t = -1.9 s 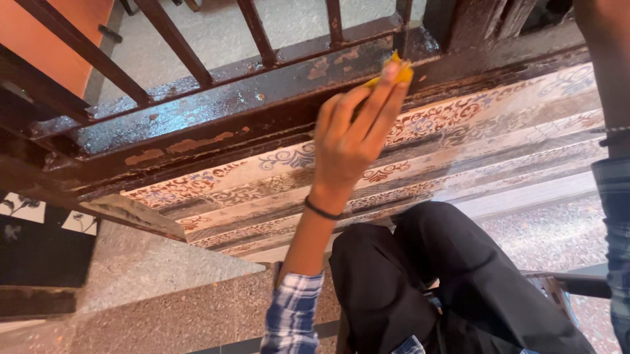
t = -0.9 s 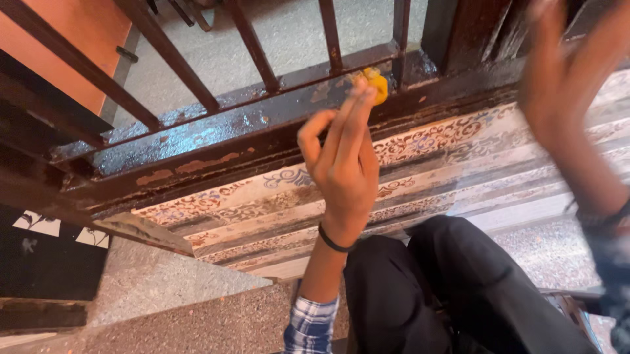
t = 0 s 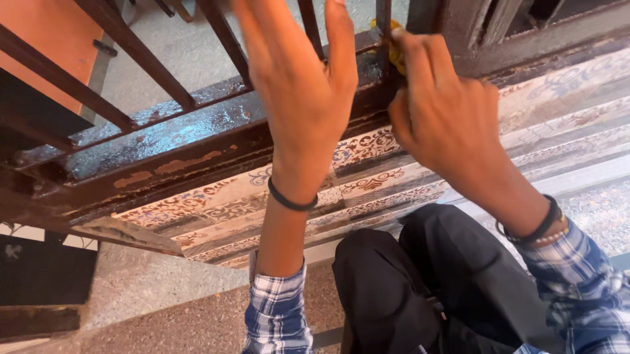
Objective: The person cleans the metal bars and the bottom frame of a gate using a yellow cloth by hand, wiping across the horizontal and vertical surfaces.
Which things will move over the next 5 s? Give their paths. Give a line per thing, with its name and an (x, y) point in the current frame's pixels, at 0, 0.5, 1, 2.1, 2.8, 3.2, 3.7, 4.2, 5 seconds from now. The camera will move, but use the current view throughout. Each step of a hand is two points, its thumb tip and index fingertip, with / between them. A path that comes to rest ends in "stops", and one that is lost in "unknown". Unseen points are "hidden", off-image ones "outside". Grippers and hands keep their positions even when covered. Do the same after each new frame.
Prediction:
yellow cloth: (394, 45) (407, 52) (414, 50) (533, 28) (522, 41) (522, 46) (465, 79) (369, 118) (422, 91)
right hand: (403, 93)/(406, 33) (421, 87)/(401, 38) (408, 98)/(400, 38) (516, 69)/(515, 24) (505, 77)/(513, 15) (515, 70)/(519, 30) (457, 90)/(460, 76) (381, 130)/(380, 115) (439, 99)/(436, 94)

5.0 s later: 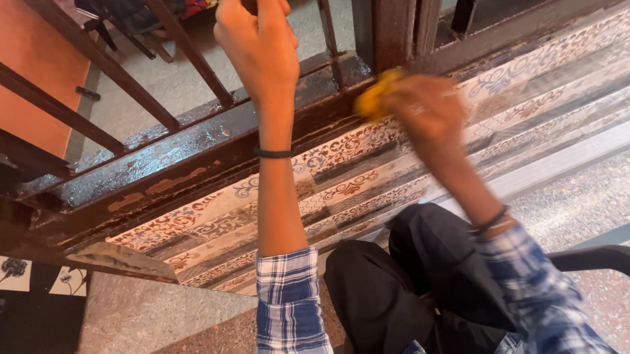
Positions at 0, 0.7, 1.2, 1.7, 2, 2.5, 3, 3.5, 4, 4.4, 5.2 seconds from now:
yellow cloth: (378, 95) (366, 97) (388, 84) (482, 48) (449, 51) (443, 45) (373, 74) (360, 65) (329, 98) (330, 86) (357, 59)
left hand: outside/(277, 13) outside/(278, 14) outside/(273, 11) outside/(269, 17) outside/(274, 15) outside/(276, 14) outside/(276, 16) outside/(271, 28) outside/(267, 33) outside/(268, 38) outside/(274, 31)
right hand: (393, 100)/(391, 96) (388, 103)/(382, 99) (405, 84)/(402, 88) (494, 60)/(489, 58) (451, 63)/(454, 48) (431, 72)/(444, 33) (378, 107)/(370, 67) (366, 105)/(352, 70) (300, 161)/(326, 89) (299, 146)/(329, 80) (323, 129)/(353, 53)

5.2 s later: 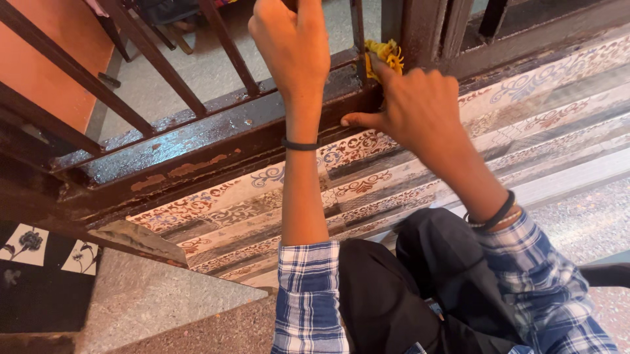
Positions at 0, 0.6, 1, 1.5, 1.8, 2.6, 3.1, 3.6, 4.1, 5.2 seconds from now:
yellow cloth: (384, 58) (389, 70) (393, 69) (412, 82) (428, 141) (362, 50) (265, 109) (366, 86) (129, 182) (146, 166)
left hand: outside/(307, 26) outside outside (405, 87)/(390, 41) (409, 153)/(407, 127) (372, 92)/(338, 70) (288, 116)/(257, 107) (377, 80)/(352, 71) (135, 192)/(125, 179) (139, 171)/(138, 162)
right hand: (345, 125)/(380, 53) (347, 126)/(390, 67) (351, 124)/(394, 66) (397, 123)/(405, 83) (412, 176)/(399, 143) (481, 59)/(525, 45) (475, 49)/(517, 34) (474, 55)/(520, 47) (483, 54)/(519, 38) (489, 49)/(516, 39)

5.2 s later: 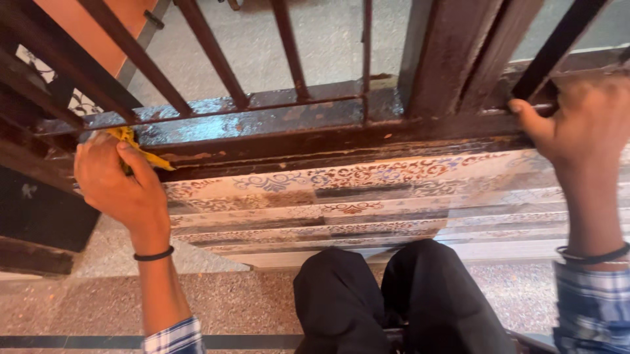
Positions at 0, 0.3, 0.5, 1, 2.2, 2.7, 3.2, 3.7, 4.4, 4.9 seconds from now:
yellow cloth: (133, 148) (295, 132) (316, 132) (377, 133) (313, 14) (356, 49) (396, 49) (385, 126) (375, 100) (169, 130)
left hand: (124, 152)/(127, 141) (282, 116)/(280, 120) (366, 111)/(358, 104) (375, 138)/(372, 127) (310, 53)/(305, 47) (349, 68)/(342, 63) (390, 70)/(388, 68) (376, 149)/(376, 135) (381, 116)/(367, 99) (153, 142)/(157, 130)
right hand: (513, 106)/(550, 101) (520, 102)/(555, 89) (523, 102)/(556, 87) (515, 105)/(552, 93) (508, 103)/(551, 94) (514, 103)/(557, 100) (512, 103)/(553, 99) (525, 103)/(556, 92) (523, 103)/(558, 92) (526, 110)/(557, 104)

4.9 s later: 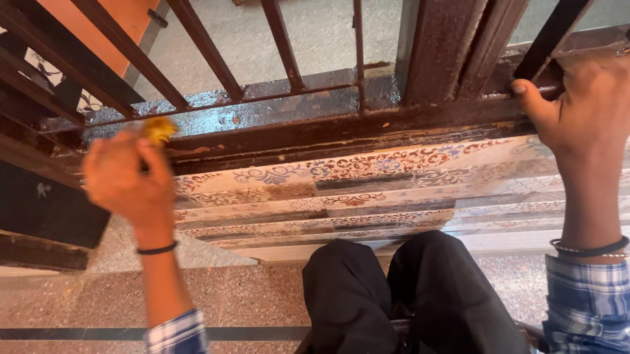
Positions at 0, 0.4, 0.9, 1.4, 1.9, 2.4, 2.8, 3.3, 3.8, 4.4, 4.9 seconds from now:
yellow cloth: (157, 131) (194, 125) (358, 102) (142, 143) (345, 105) (215, 126) (174, 136) (361, 125) (156, 152) (368, 90) (391, 106)
left hand: (141, 143)/(146, 131) (184, 126)/(182, 114) (368, 115)/(352, 106) (132, 144)/(133, 145) (335, 106)/(332, 112) (210, 127)/(200, 119) (174, 140)/(165, 132) (389, 135)/(355, 107) (141, 145)/(138, 149) (373, 116)/(367, 109) (392, 124)/(391, 114)
right hand: (523, 98)/(557, 90) (521, 95)/(562, 87) (527, 97)/(558, 88) (543, 96)/(562, 82) (529, 100)/(578, 104) (539, 101)/(571, 98) (528, 86)/(581, 112) (533, 99)/(571, 90) (552, 89)/(570, 83) (547, 104)/(579, 95) (579, 89)/(589, 75)

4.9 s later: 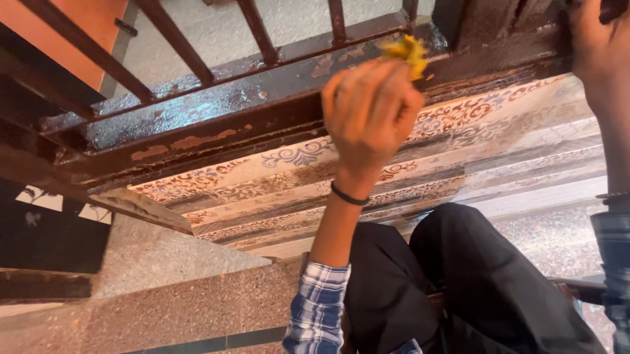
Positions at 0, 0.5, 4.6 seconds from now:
yellow cloth: (406, 56) (388, 61) (351, 18)
left hand: (408, 77)/(407, 65) (413, 85)/(397, 46) outside
right hand: (584, 19)/(589, 5) (455, 89)/(472, 77) (378, 34)/(376, 1)

